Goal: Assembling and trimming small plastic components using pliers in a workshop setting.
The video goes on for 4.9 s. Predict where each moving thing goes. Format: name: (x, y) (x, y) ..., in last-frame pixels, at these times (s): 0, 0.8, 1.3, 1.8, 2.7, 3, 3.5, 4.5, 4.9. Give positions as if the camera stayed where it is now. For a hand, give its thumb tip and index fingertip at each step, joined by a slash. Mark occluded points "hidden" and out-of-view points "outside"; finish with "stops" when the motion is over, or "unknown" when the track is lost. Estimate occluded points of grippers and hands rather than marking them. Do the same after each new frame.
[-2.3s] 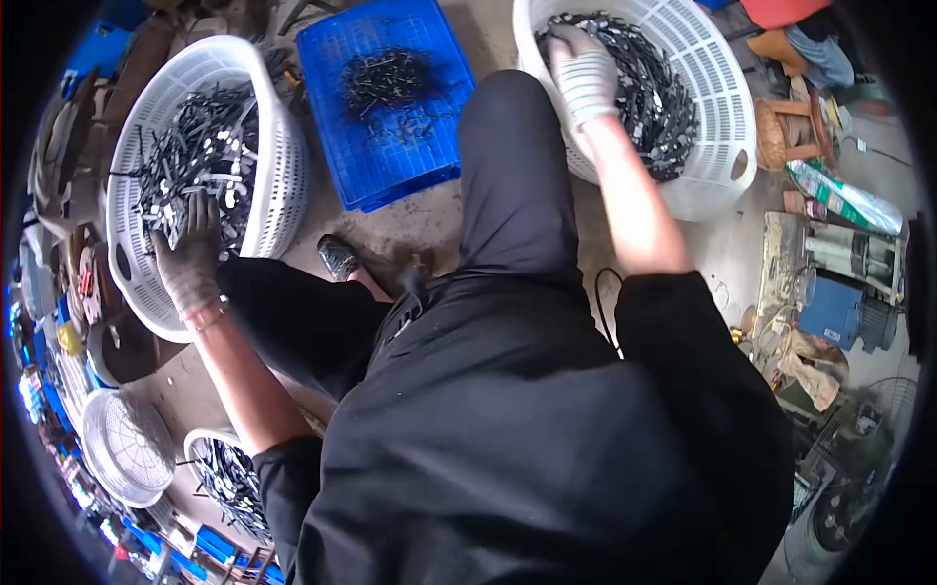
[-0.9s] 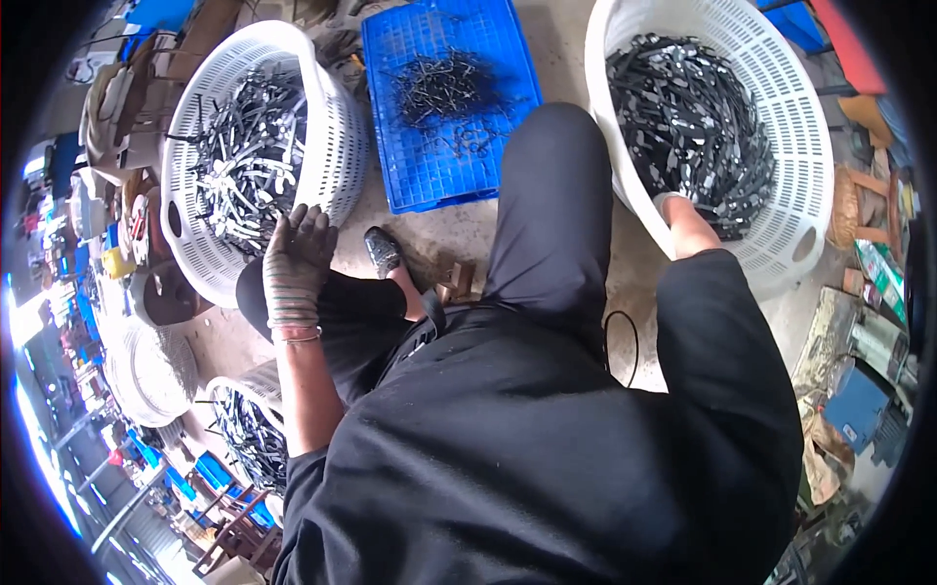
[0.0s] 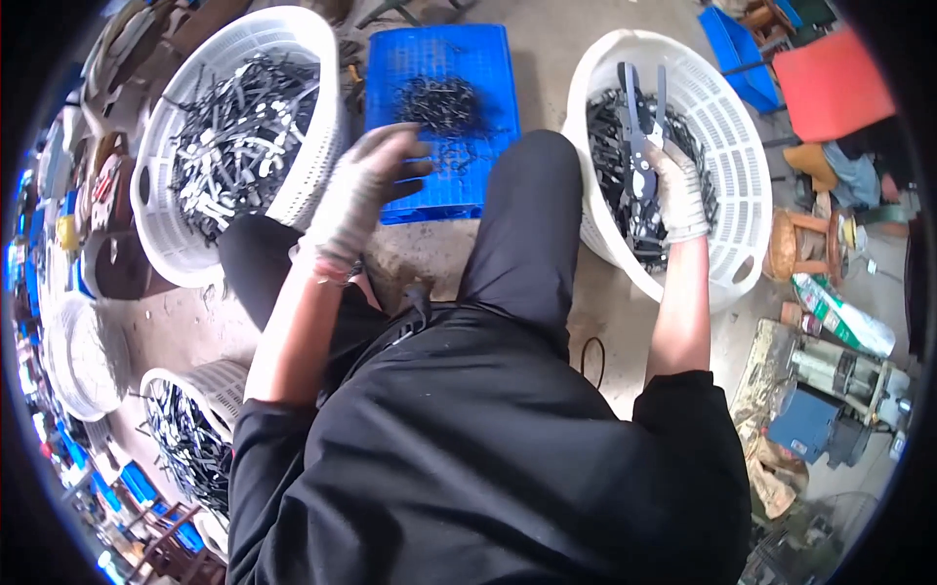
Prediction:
black and silver metal pliers: (641, 146) (322, 173) (317, 164) (339, 156) (328, 145) (321, 155) (309, 140) (327, 149) (332, 157)
black and silver metal pliers: hidden (431, 166) (440, 172) (447, 177) stops
left hand: (401, 139)/(414, 132) (341, 177)/(348, 175) (334, 181)/(341, 172) (335, 180)/(352, 181) (313, 136)/(343, 126) (329, 133)/(345, 131) (316, 130)/(332, 121) (292, 155)/(327, 143) (302, 159)/(333, 149)
right hand: (645, 147)/(636, 138) (423, 155)/(423, 162) (463, 171)/(466, 168) (373, 176)/(362, 179) (502, 85)/(505, 77) (496, 91)/(499, 85) (470, 63)/(475, 65) (442, 98)/(459, 110) (440, 107)/(449, 101)

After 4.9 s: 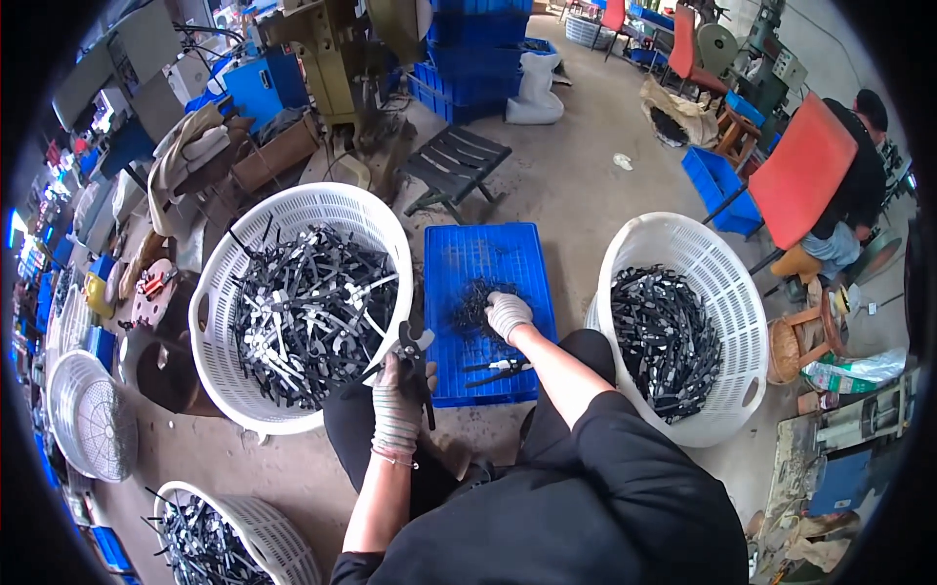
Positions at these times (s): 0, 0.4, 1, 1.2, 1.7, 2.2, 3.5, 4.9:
black and silver metal pliers: (410, 355) (416, 359) (416, 359) (395, 346) (413, 361) (420, 379) (357, 403) (407, 425)
left hand: (386, 353)/(408, 347) (394, 357)/(413, 347) (392, 354)/(416, 344) (375, 346)/(392, 335) (394, 354)/(412, 350) (401, 372)/(414, 363) (323, 400)/(343, 382) (379, 434)/(396, 413)
right hand: (486, 309)/(492, 301) (487, 304)/(489, 306) (497, 311)/(491, 301) (478, 315)/(467, 307) (441, 359)/(439, 355) (457, 369)/(439, 363) (450, 268)/(448, 272) (611, 155)/(613, 158)

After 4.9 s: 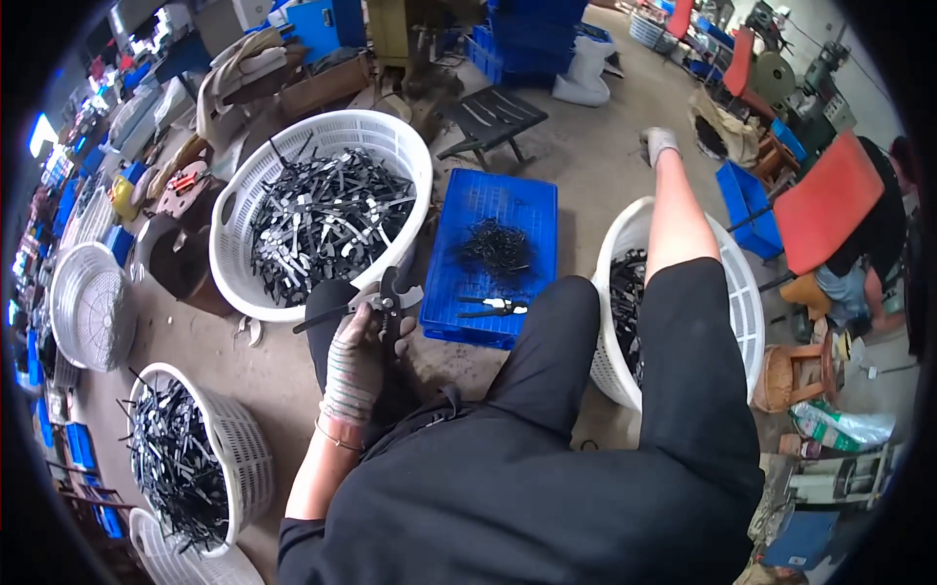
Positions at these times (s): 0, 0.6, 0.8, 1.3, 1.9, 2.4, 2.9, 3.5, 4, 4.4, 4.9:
black and silver metal pliers: (388, 306) (388, 307) (378, 308) (376, 341) (384, 321) (360, 283) (361, 280) (385, 305) (391, 318) (365, 272) hidden
left hand: (359, 304)/(381, 295) (355, 297)/(385, 291) (342, 297)/(376, 290) (337, 330)/(372, 307) (343, 316)/(367, 296) (309, 281)/(350, 261) (309, 278)/(345, 261) (356, 274)/(378, 284) (371, 287)/(394, 294) (330, 258)/(355, 258) (332, 252)/(353, 253)
right hand: (638, 132)/(639, 136) (402, 266)/(402, 274) (399, 265)/(401, 274) (621, 141)/(621, 149) (620, 136)/(621, 140) (442, 220)/(436, 210) (381, 263)/(383, 255) (400, 288)/(374, 280) (395, 301)/(387, 300) (434, 244)/(427, 234) (655, 283)/(655, 279)

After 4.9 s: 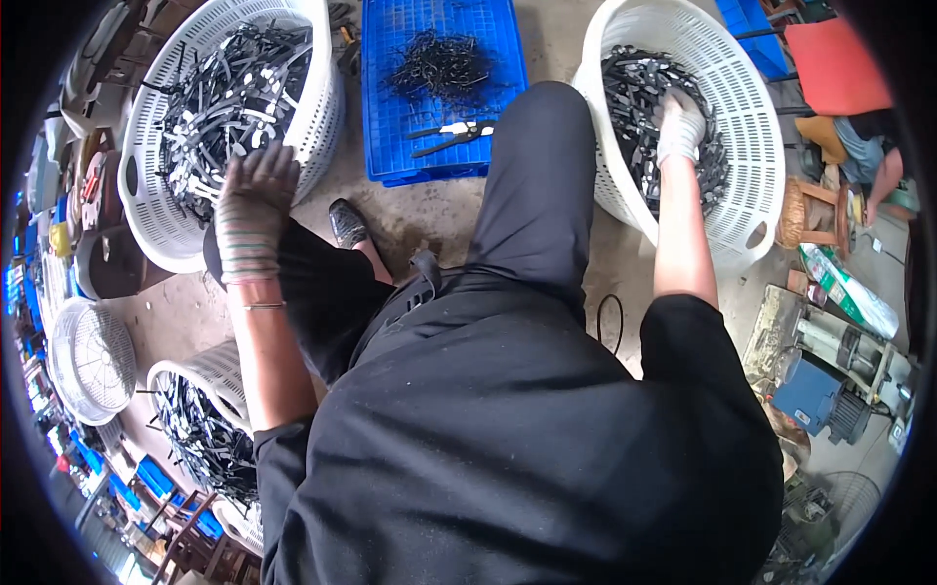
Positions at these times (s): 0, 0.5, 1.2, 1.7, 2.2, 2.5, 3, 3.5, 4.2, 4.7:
black and silver metal pliers: (455, 133) (455, 133) (455, 133) (455, 133) (455, 133) (455, 133) (467, 132) (369, 112) (293, 159) (313, 157)
blue plastic crate: (442, 79) (444, 81) (440, 80) (434, 72) (435, 74) (438, 77) (431, 77) (411, 90) stops
left hand: (226, 162)/(254, 146) (345, 162)/(361, 163) (370, 173)/(379, 174) (374, 184)/(387, 187) (375, 181)/(389, 183) (378, 178)/(390, 178) (379, 158)/(380, 158) (359, 155)/(379, 153) (291, 157)/(298, 151) (277, 164)/(308, 146)
right hand: (664, 90)/(662, 84) (424, 143)/(432, 159) (452, 146)/(453, 170) (437, 147)/(442, 156) (437, 138)/(444, 160) (440, 152)/(447, 163) (453, 135)/(452, 141) (409, 147)/(397, 161) (437, 124)/(444, 124) (440, 136)/(446, 124)

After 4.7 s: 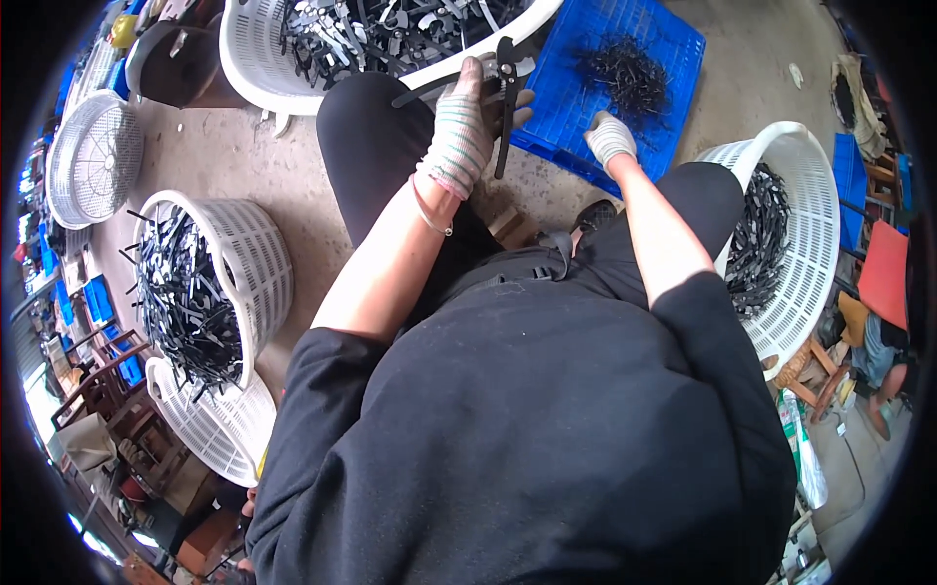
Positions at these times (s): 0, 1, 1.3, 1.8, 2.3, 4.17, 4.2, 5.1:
black and silver metal pliers: (502, 78) (551, 91) (545, 98) (535, 78) (557, 75) (434, 53) (432, 50) (388, 11)
left hand: (468, 59)/(499, 64) (500, 60)/(545, 69) (504, 63)/(540, 72) (549, 92)/(542, 75) (522, 53)/(560, 59) outside outside outside
right hand: (587, 130)/(597, 123) (584, 93)/(580, 89) (595, 130)/(594, 119) (584, 161)/(577, 149) (617, 117)/(614, 105) (644, 113)/(637, 94) (634, 119)/(628, 102) (593, 169)/(587, 158)

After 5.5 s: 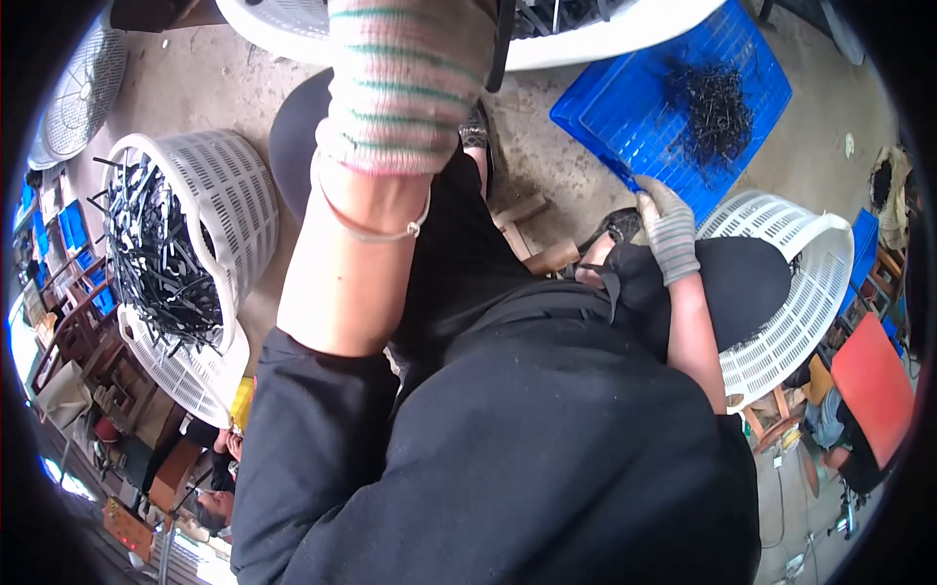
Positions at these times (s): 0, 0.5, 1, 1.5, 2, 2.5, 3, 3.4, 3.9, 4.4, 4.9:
black and silver metal pliers: (502, 29) (526, 1) hidden hidden hidden hidden hidden hidden hidden hidden hidden
blue plastic crate: (678, 110) (688, 94) (688, 79) stops
white plastic basket of pliers: (776, 295) (776, 295) (776, 295) (776, 295) (753, 295) (773, 346) (779, 342) (780, 342) (778, 339) (776, 339) (791, 370)
bunch of black metal pliers: hidden hidden hidden hidden hidden hidden hidden hidden (708, 327) (741, 357) (839, 320)
left hand: outside outside outside (581, 6)/(581, 16) (794, 303)/(788, 267) (702, 302)/(737, 304) (704, 307)/(735, 311) (703, 311)/(735, 314) (701, 307)/(735, 314) (701, 307)/(733, 310) (839, 294)/(828, 250)
right hand: (643, 194)/(640, 179) (626, 204)/(626, 188) (788, 269)/(797, 261) (722, 335)/(719, 337) (720, 388)/(711, 393) (729, 323)/(724, 341) (721, 318)/(713, 334) (723, 321)/(708, 333) (723, 322)/(713, 332) (749, 353)/(744, 353) (846, 326)/(852, 311)

